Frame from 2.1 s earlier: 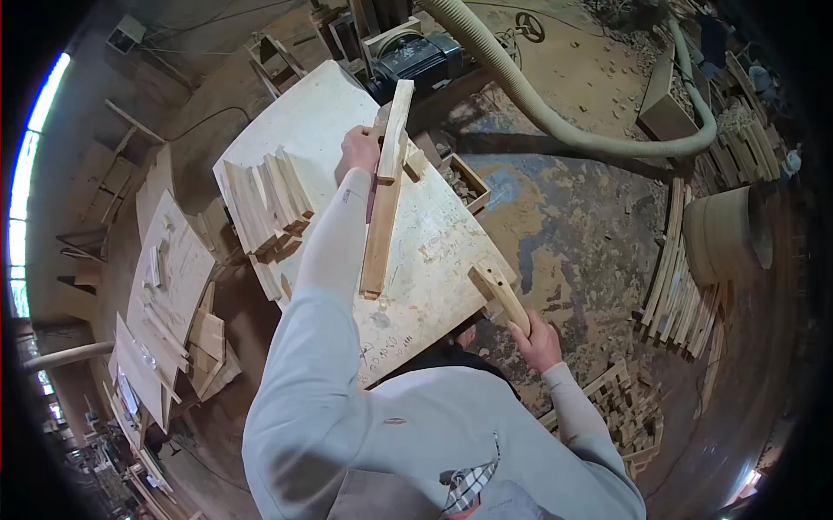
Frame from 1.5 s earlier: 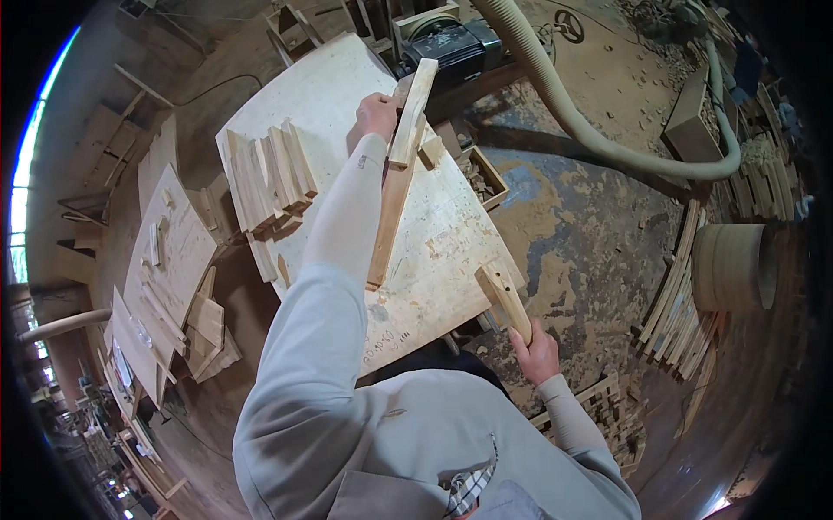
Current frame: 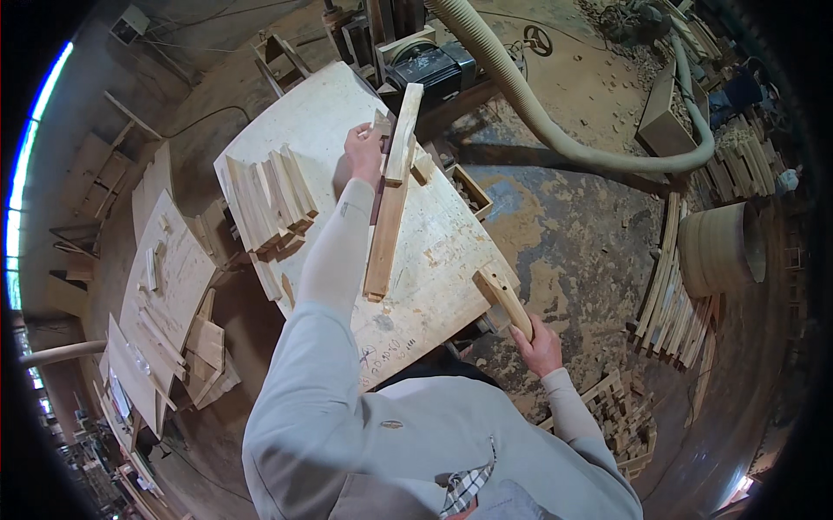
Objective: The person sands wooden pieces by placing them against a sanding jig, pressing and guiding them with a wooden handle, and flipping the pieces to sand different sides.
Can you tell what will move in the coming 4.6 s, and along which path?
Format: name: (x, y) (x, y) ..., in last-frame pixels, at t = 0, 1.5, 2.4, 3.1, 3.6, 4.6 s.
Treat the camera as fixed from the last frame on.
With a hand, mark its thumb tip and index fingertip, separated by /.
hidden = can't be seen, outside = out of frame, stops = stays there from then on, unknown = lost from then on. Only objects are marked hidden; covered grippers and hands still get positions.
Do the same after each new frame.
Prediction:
plywood sliding table with wooden handle and jig: (367, 234) (380, 246) (371, 224) (339, 165) (335, 169) (379, 252)
left hand: (378, 128)/(370, 124) (465, 219)/(454, 187) (430, 173)/(417, 147) (383, 116)/(372, 94) (385, 118)/(375, 97) (394, 200)/(387, 175)
right hand: (513, 331)/(523, 320) (466, 177)/(469, 169) (515, 327)/(525, 330) (463, 250)/(477, 258) (465, 252)/(480, 265) (492, 338)/(501, 336)

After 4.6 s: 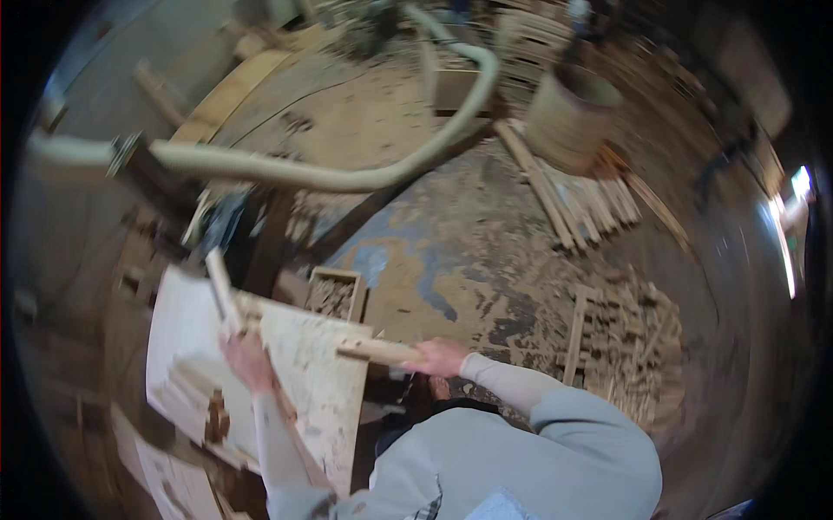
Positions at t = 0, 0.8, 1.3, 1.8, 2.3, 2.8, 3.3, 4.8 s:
plywood sliding table with wooden handle and jig: (280, 377) (284, 328) (290, 326) (287, 328) (282, 350) (268, 363) (267, 372) (264, 378)
long curved wooden slat: (167, 409) (167, 409) (167, 409) (167, 409) (167, 409) (167, 409) (212, 418) (254, 334)
left hand: (257, 334)/(239, 321) (257, 335)/(237, 318) (265, 334)/(244, 316) (265, 330)/(248, 312) (257, 342)/(241, 338) (243, 397)/(219, 395) (237, 428)/(211, 434) (262, 378)/(256, 367)
right hand: (405, 366)/(419, 355) (391, 358)/(402, 348) (391, 358)/(406, 347) (395, 354)/(408, 344) (404, 353)/(416, 338) (431, 339)/(443, 330) (430, 335)/(440, 327) (422, 343)/(440, 334)

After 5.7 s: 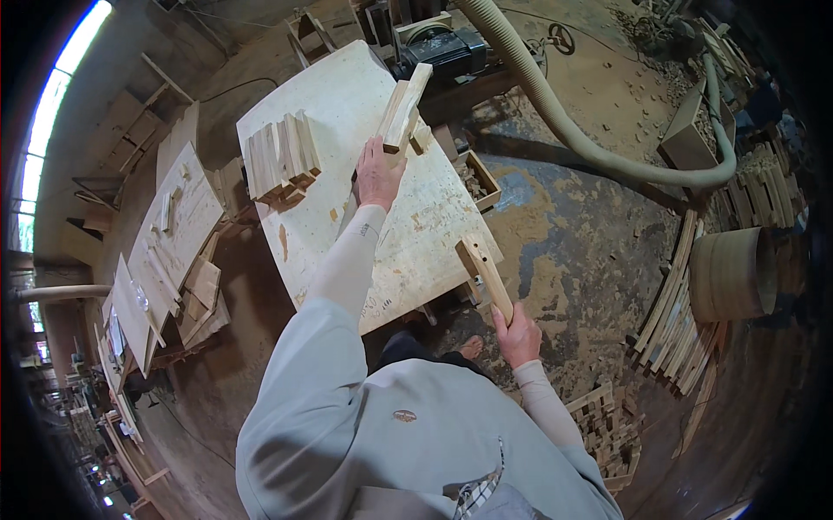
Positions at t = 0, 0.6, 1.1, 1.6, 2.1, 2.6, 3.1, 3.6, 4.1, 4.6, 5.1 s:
left hand: (403, 161)/(379, 137) (406, 152)/(385, 132) (398, 147)/(379, 134) (373, 162)/(369, 140) (374, 176)/(370, 156) (379, 167)/(379, 148) (378, 159)/(378, 140) (378, 153)/(376, 134) (379, 163)/(374, 142) (369, 179)/(365, 158) (374, 168)/(377, 150)

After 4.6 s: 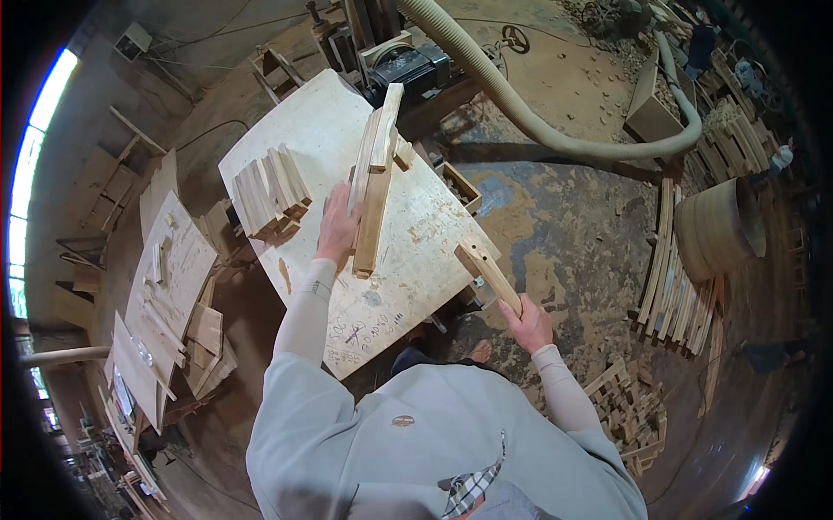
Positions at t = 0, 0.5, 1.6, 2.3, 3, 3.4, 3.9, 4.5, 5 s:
long curved wooden slat: (361, 169) (364, 159) (365, 153) (364, 157) (366, 152) (365, 152) (363, 141) (370, 146) (364, 149)
left hand: (358, 200)/(350, 181) (361, 189)/(360, 171) (366, 178)/(361, 158) (357, 192)/(351, 169) (363, 183)/(361, 165) (363, 180)/(362, 161) (361, 171)/(359, 153) (366, 180)/(359, 162) (359, 182)/(354, 166)

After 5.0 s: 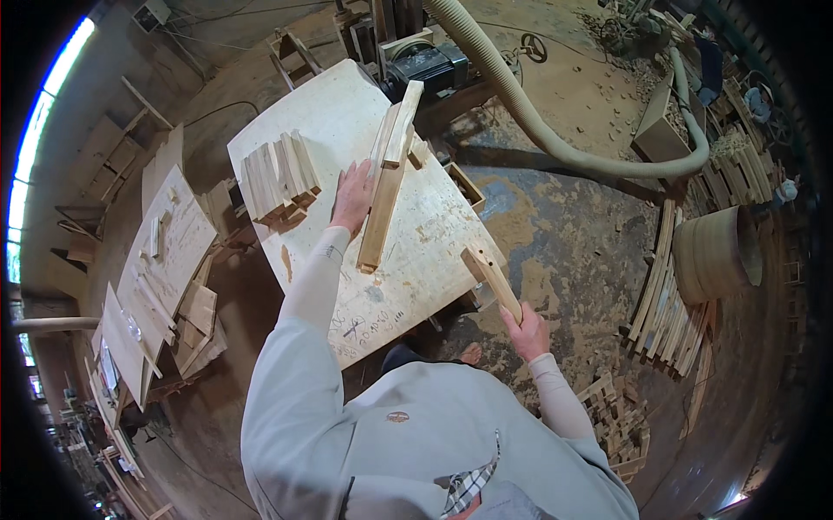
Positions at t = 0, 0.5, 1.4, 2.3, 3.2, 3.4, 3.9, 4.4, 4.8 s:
long curved wooden slat: (381, 143) (388, 135) (385, 126) (388, 136) (391, 126) (390, 121) (387, 120) (396, 123) (382, 142)
left hand: (373, 175)/(369, 159) (381, 162)/(381, 148) (380, 152)/(379, 134) (380, 163)/(379, 146) (382, 151)/(383, 135) (382, 147)/(384, 131) (383, 144)/(383, 126) (386, 148)/(383, 131) (373, 171)/(374, 146)

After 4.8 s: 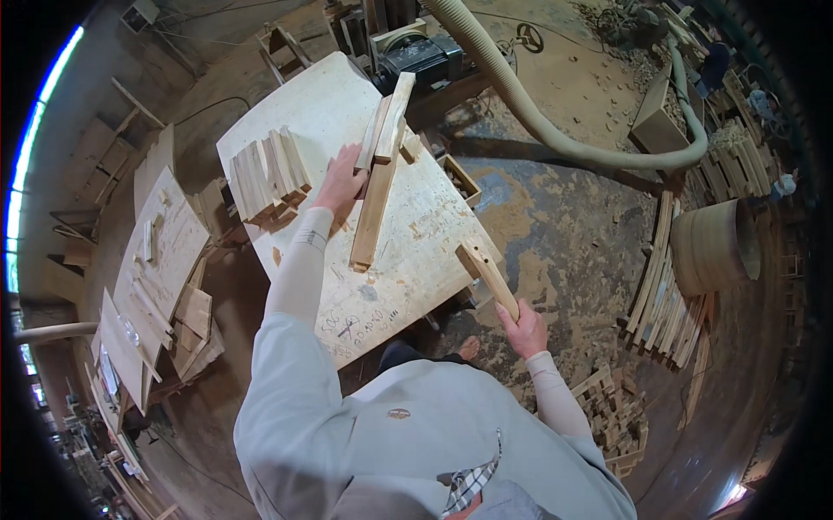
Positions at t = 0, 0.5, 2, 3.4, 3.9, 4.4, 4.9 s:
long curved wooden slat: (370, 136) (377, 123) (370, 116) (372, 131) (377, 115) (375, 112) (374, 105)
left hand: (361, 166)/(361, 140) (369, 155)/(376, 132) (372, 140)/(367, 133) (360, 159)/(359, 141) (366, 146)/(372, 128) (368, 137)/(375, 121) (367, 127)/(373, 113)

